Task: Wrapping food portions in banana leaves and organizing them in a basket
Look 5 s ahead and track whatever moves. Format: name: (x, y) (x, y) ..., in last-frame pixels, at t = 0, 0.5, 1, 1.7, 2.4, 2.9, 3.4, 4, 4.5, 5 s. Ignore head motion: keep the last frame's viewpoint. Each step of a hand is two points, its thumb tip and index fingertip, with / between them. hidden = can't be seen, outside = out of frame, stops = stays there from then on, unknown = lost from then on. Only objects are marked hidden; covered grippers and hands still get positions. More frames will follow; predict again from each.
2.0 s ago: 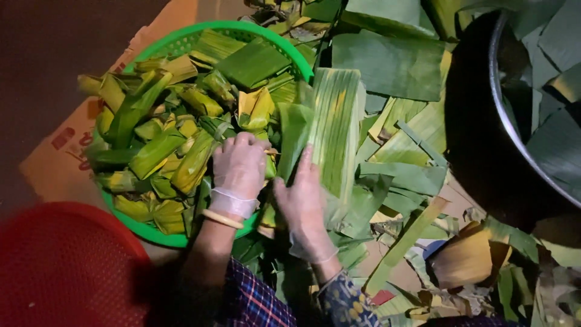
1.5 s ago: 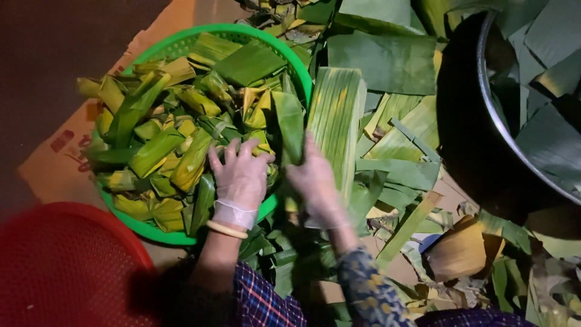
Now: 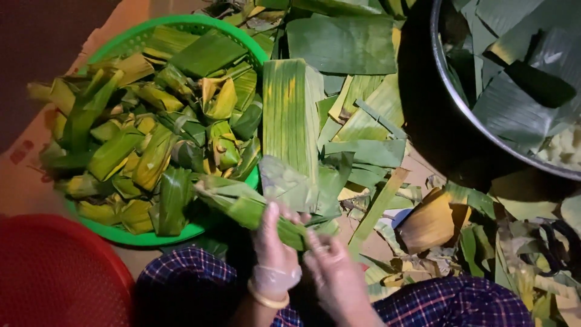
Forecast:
small green banana leaf parcel: (256, 212) (291, 228) (307, 264) (305, 272) (321, 263) (345, 261) (307, 250) (326, 254) (329, 258) (327, 262)
left hand: (273, 209)/(283, 216) (315, 242)/(307, 216) (316, 285)/(310, 250) (304, 257)/(306, 242) (318, 251)/(316, 232) (242, 185)/(242, 170) (315, 240)/(303, 210) (336, 250)/(333, 219) (339, 254)/(335, 222) (340, 258)/(337, 227)
right hand: (306, 261)/(308, 226) (333, 262)/(340, 227) (330, 266)/(320, 247) (319, 289)/(318, 261) (319, 290)/(332, 252) (362, 278)/(359, 253) (404, 236)/(391, 227) outside outside outside

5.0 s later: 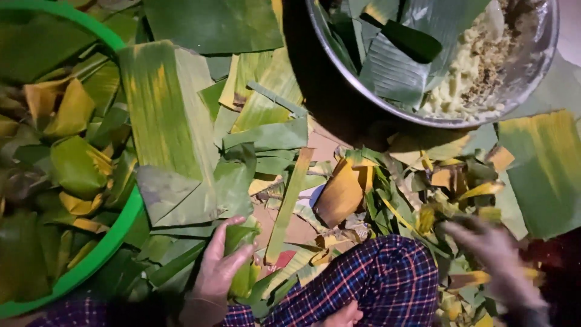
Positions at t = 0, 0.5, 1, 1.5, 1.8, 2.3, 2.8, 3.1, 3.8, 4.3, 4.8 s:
small green banana leaf parcel: (241, 259) (240, 262) (246, 265) (262, 268) (327, 240) (332, 228) (309, 229) (298, 244) (266, 227) (274, 226) (264, 220)
narrow yellow leaf tie strip: hidden (505, 277) (471, 236) (299, 201) (299, 201) (276, 200) (254, 199) (240, 198) (263, 235) (273, 223) (265, 223)
left hand: (253, 251)/(247, 220) (252, 254)/(247, 221) (256, 259)/(252, 225) (266, 264)/(260, 234) (280, 231)/(279, 207) (274, 274)/(271, 265) (276, 315)/(277, 308) (253, 212)/(251, 204) (259, 239)/(263, 240) (252, 229)/(269, 207) (261, 249)/(249, 200)
right hand: (451, 227)/(454, 219) (502, 230)/(493, 232) (441, 217)/(432, 218) (265, 301)/(274, 250) (334, 256)/(333, 222) (348, 236)/(337, 215) (326, 234)/(317, 216) (323, 255)/(300, 216) (273, 230)/(271, 206) (281, 212)/(282, 215) (283, 228)/(276, 218)

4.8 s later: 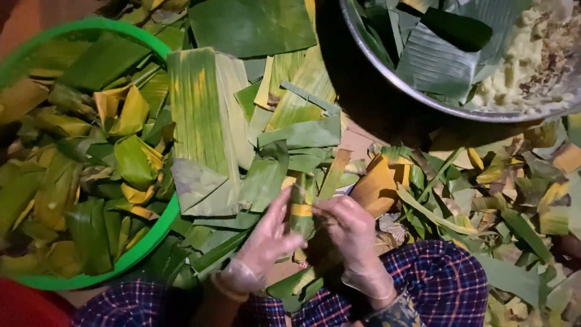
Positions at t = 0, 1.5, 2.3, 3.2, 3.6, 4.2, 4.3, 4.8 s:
small green banana leaf parcel: (302, 209) (295, 243) (244, 177) (144, 89) stops
large yellow-streaked banana leaf: (208, 132) (208, 132) (208, 132) (191, 121) (227, 178) (235, 190) (237, 201) (186, 182)
narrow yellow leaf tie strip: (301, 210) (293, 243) hidden (149, 82) stops
torn yellow-green banana leaf piece: hidden hidden hidden hidden hidden hidden (313, 168) (325, 225)
left hand: (297, 235)/(287, 190) (283, 224)/(289, 212) (248, 183)/(235, 152) (175, 157)/(181, 144) (254, 191)/(230, 166) (213, 193)/(213, 193) (208, 196)/(206, 188) (158, 200)/(158, 198)
right hand: (320, 217)/(313, 206) (299, 239)/(299, 239) (319, 219)/(321, 189) (246, 173)/(255, 149) (281, 248)/(279, 222) (300, 173)/(301, 161) (353, 160)/(349, 149) (384, 194)/(385, 154)

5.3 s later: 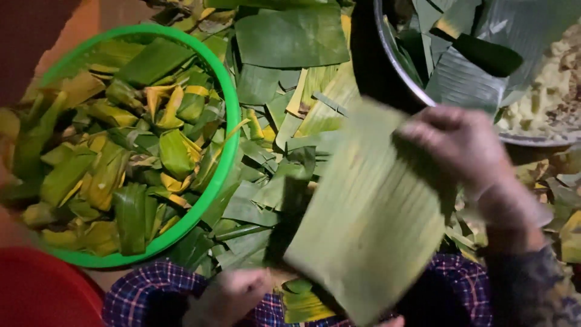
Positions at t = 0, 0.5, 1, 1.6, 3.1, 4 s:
large yellow-streaked banana leaf: (370, 213) (364, 217) (379, 206) (248, 170) (283, 170) (230, 149)
narrow dark green folded leaf: (241, 233) (241, 233) hidden hidden (264, 186) hidden
left hand: (265, 290)/(264, 290) (294, 286)/(294, 284) (234, 251)/(226, 219) (231, 190)/(231, 185) (253, 183)/(251, 172) (252, 203)/(252, 182)
right hand: (408, 136)/(405, 132) (416, 147)/(416, 147) (444, 142)/(443, 143) (341, 153)/(340, 147) (270, 189)/(274, 172) (271, 217)/(266, 183)

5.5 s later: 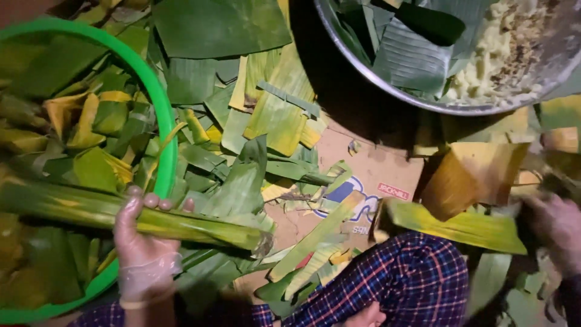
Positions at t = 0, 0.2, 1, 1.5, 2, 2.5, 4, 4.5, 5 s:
large yellow-streaked banana leaf: (136, 216) (145, 216) (163, 219) (166, 215) (174, 215) (182, 213) (101, 222) (84, 309) outside
torn yellow-green banana leaf piece: (458, 227) (458, 227) (407, 215) (436, 207) (546, 192) hidden hidden hidden hidden
black-handled scissors: hidden hidden hidden hidden hidden (449, 191) hidden hidden (271, 290)
left hand: (137, 200)/(131, 192) (141, 199)/(135, 190) (155, 199)/(153, 192) (159, 197)/(156, 189) (164, 198)/(163, 189) (177, 198)/(176, 187) (78, 208)/(79, 195) (76, 294)/(65, 286) outside/(48, 319)

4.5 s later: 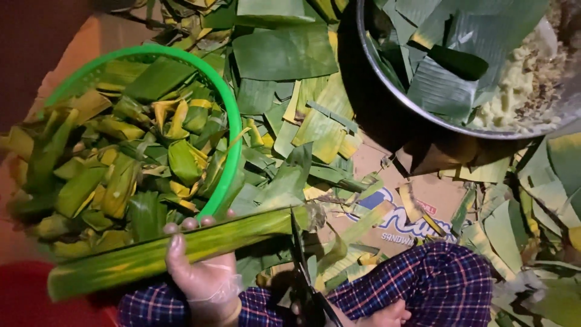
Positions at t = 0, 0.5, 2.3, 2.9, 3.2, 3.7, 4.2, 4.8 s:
large yellow-streaked banana leaf: (182, 250) (170, 270) (252, 205) (253, 185) (262, 188) (281, 183) (316, 219) (305, 207)
black-handled scissors: hidden (307, 284) (466, 224) stops
left hand: (179, 237)/(172, 231) (174, 258)/(164, 248) (268, 203)/(272, 199) (275, 184)/(276, 181) (280, 189)/(284, 188) (315, 211)/(305, 196) (318, 232)/(322, 211) (320, 213)/(307, 188)

